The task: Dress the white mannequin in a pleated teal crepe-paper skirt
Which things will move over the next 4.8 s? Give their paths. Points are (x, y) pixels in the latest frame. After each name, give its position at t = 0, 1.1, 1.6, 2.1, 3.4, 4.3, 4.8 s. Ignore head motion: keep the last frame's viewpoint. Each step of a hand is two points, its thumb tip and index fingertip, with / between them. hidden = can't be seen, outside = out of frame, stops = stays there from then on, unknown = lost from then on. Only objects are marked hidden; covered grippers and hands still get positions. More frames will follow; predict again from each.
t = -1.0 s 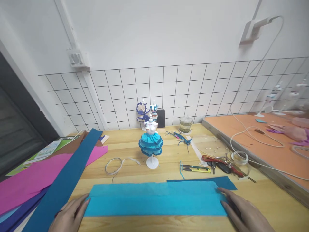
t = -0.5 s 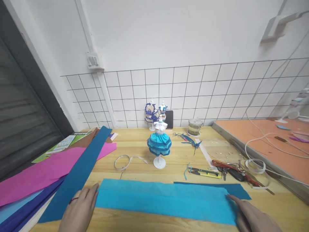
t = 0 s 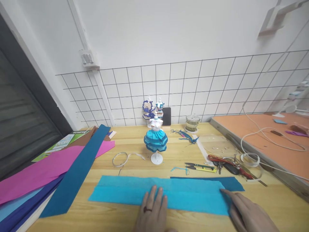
wide turquoise crepe-paper strip: (159, 194) (166, 194) (165, 196) (166, 197) (159, 193) (160, 199) (160, 199)
left hand: (166, 217)/(164, 198) (169, 220)/(159, 193) (111, 206)/(103, 191) (108, 201)/(108, 187) (152, 211)/(150, 189) (153, 205)/(151, 192) (137, 196)/(139, 186)

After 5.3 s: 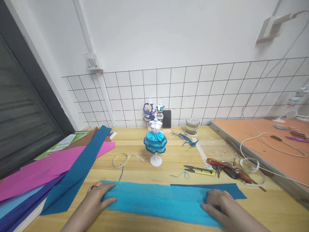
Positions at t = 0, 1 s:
left hand: (114, 196)/(116, 185) (99, 196)/(101, 185)
right hand: (200, 203)/(213, 216) (213, 204)/(221, 215)

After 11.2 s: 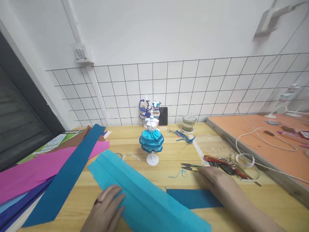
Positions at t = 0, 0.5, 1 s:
yellow and black thread snips: (196, 168) (201, 158) (203, 190)
thin turquoise paper scrap: (181, 172) (186, 157) (187, 175)
right hand: (204, 175)/(198, 174) (209, 163)/(202, 162) (214, 192)/(207, 196)

